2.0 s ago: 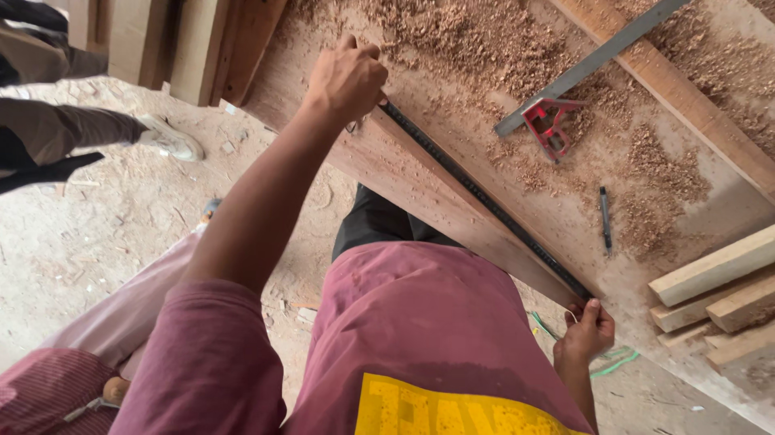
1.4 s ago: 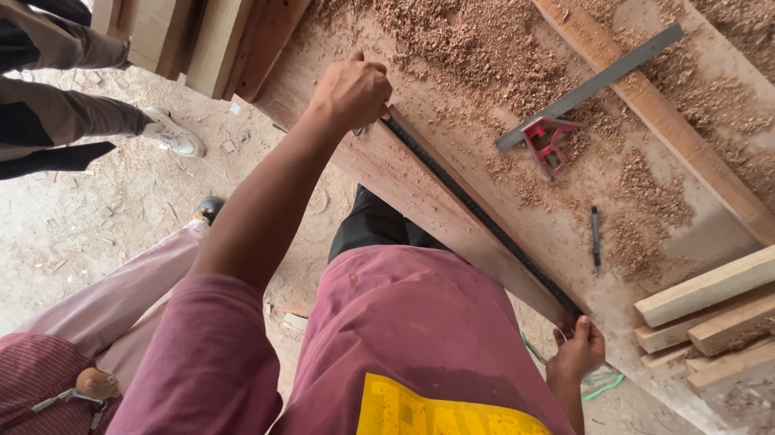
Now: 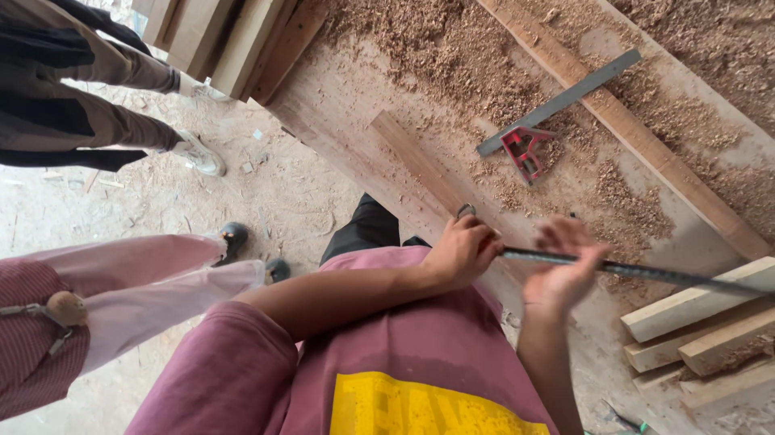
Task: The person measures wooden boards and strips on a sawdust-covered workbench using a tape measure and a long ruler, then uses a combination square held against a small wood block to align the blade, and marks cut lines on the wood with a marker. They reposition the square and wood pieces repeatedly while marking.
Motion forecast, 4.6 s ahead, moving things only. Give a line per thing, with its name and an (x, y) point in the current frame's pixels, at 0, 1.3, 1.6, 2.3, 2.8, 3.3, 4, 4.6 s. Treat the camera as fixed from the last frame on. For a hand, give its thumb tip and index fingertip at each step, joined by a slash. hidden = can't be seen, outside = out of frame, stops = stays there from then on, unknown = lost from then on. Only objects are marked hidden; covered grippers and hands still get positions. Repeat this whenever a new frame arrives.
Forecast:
orange tape measure: (476, 236) (594, 237) stops
combination square with red head: (522, 143) (522, 138) (508, 125) (383, 196) (380, 222) (366, 169) (374, 150) (370, 146)
gray pen: (574, 243) (574, 243) (574, 243) (574, 243) (574, 243) (575, 282) (431, 154) (414, 157)
left hand: (501, 246)/(497, 238) (453, 187)/(398, 173) (477, 239)/(461, 214) (391, 207)/(384, 181) (375, 221)/(372, 198) (371, 168)/(363, 148) (381, 155)/(374, 141) (375, 149)/(369, 139)
right hand: (599, 247)/(569, 227) (496, 159)/(533, 141) (493, 148)/(510, 138) (405, 221)/(403, 192) (565, 238)/(573, 240) (558, 297)/(576, 292) (417, 133)/(420, 122) (403, 144)/(405, 128)

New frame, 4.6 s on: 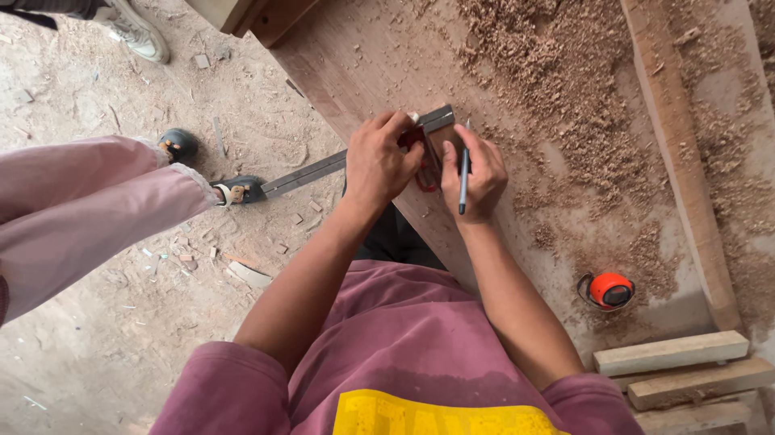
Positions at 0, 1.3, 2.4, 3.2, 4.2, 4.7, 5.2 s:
combination square with red head: (418, 147) (418, 151) (417, 152) (421, 155) (423, 156) (424, 159) (430, 161)
gray pen: (464, 169) (458, 171) (455, 165) (468, 175) (464, 173) (465, 174) (496, 182)
left hand: (417, 143)/(412, 127) (412, 145)/(411, 111) (410, 184)/(406, 135) (412, 176)/(415, 132) (416, 182)/(418, 141) (418, 186)/(419, 142) (419, 181)/(425, 133)
right hand: (450, 144)/(461, 127) (449, 140)/(456, 122) (453, 149)/(444, 124) (461, 151)/(460, 127) (457, 150)/(456, 130) (457, 151)/(458, 134) (495, 152)/(494, 128)

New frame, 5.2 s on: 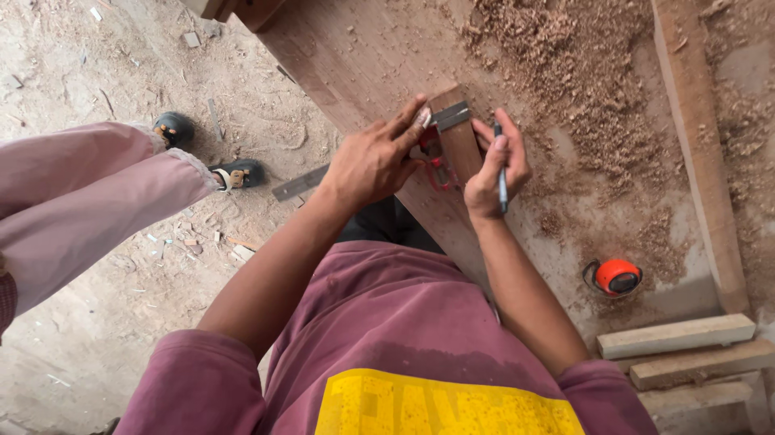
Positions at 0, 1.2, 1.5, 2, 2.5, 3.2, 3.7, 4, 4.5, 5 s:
gray pen: (500, 167) (481, 172) (467, 175) (489, 174) (489, 173) (502, 174) (495, 173) stops
left hand: (419, 167)/(425, 116) (400, 163)/(423, 108) (403, 161)/(420, 111) (410, 163)/(419, 130) (404, 164)/(413, 137) (406, 162)/(418, 128) (412, 158)/(430, 129) (411, 153)/(426, 141) (415, 145)/(429, 142) (419, 139)/(429, 138)
right hand: (500, 135)/(499, 109) (476, 140)/(494, 106) (464, 138)/(477, 105) (488, 152)/(498, 109) (491, 154)/(494, 112) (515, 145)/(491, 115) (504, 140)/(493, 113) (499, 142)/(492, 115) stops

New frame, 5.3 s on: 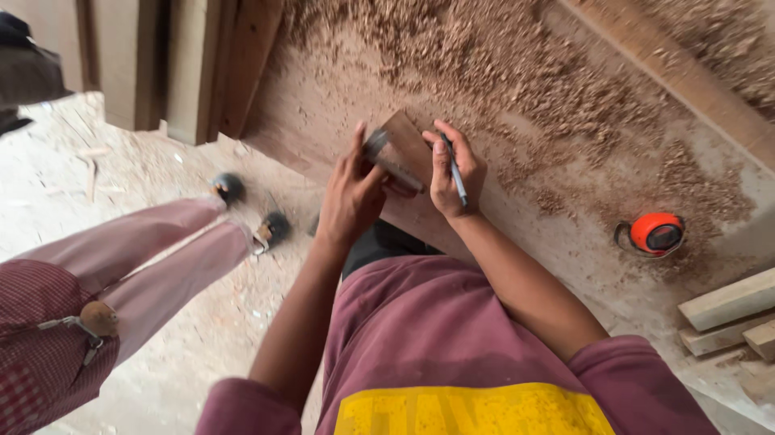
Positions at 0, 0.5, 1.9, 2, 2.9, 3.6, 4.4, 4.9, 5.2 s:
combination square with red head: (383, 163) (347, 167) (388, 182) (395, 169) stops
gray pen: (454, 168) (427, 255) (453, 197) (447, 172) (446, 162) (461, 158) (450, 151) stops
short reddish-brown wood strip: (477, 215) (489, 235) (483, 210) stops
left hand: (380, 179)/(392, 161) (381, 193)/(365, 179) (398, 155)/(372, 128) (397, 149)/(378, 119) (395, 149)/(384, 131) (395, 150)/(380, 124) stops
right hand: (438, 137)/(438, 118) (396, 251)/(402, 207) (433, 155)/(438, 142) (422, 128)/(423, 122) (429, 134)/(431, 129) (441, 126)/(435, 130) (414, 127)/(433, 122) stops

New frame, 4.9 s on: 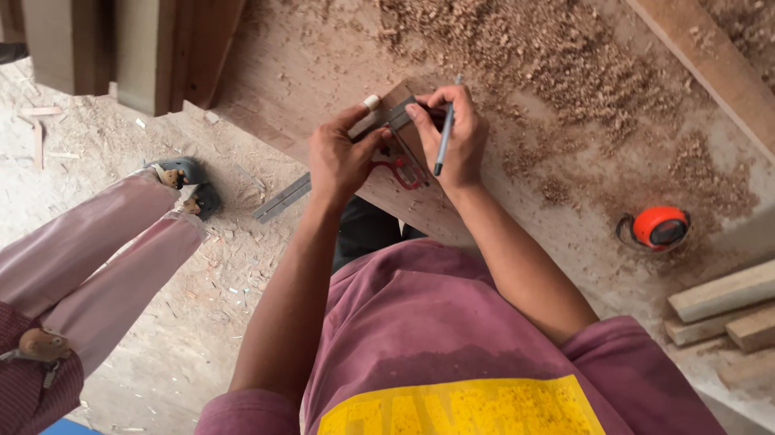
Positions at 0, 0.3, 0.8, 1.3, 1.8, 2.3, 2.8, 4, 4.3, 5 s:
gray pen: (447, 129) (447, 129) (451, 127) (452, 129) (454, 128) (453, 128) (455, 128) (482, 154) (429, 143) (479, 123)
right hand: (409, 102)/(432, 100) (408, 101)/(431, 101) (410, 100)/(434, 101) (412, 102)/(436, 101) (411, 102)/(436, 101) (413, 101)/(436, 100) (415, 101)/(437, 99) (475, 116)/(450, 82) (407, 124)/(420, 115) (451, 105)/(458, 116)

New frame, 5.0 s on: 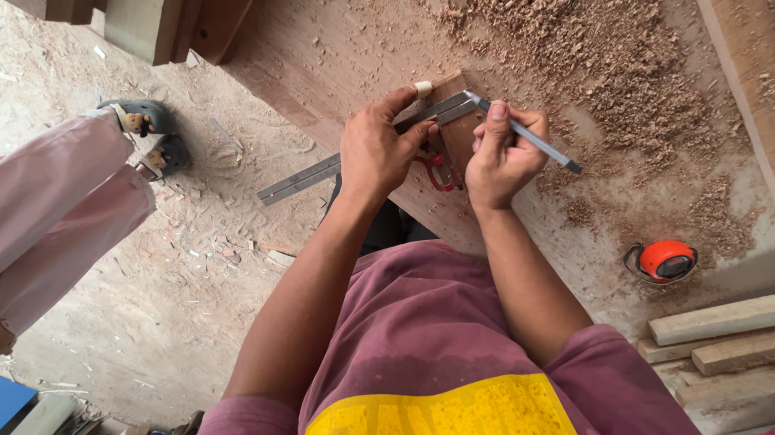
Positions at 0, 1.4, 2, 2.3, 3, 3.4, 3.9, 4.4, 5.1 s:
combination square with red head: (431, 143) (430, 145) (428, 142) (426, 143) (426, 145) (424, 144) (424, 143) (427, 142) (399, 161)
gray pen: (523, 132) (527, 137) (521, 140) (506, 149) (515, 137) (509, 135) (513, 137) (518, 136) (529, 144)
left hand: (433, 125)/(416, 86) (432, 125)/(414, 111) (427, 124)/(410, 115) (428, 126)/(411, 115) (430, 127)/(412, 115) (422, 125)/(410, 114) (421, 125)/(407, 114) (424, 127)/(409, 118) (394, 134)/(391, 130)
right hand: (499, 107)/(500, 119) (528, 106)/(510, 104) (525, 110)/(507, 98) (492, 120)/(492, 101) (489, 115)/(491, 120) (481, 113)/(478, 122) (489, 114)/(485, 123) (496, 115)/(493, 122) (515, 122)/(504, 116)

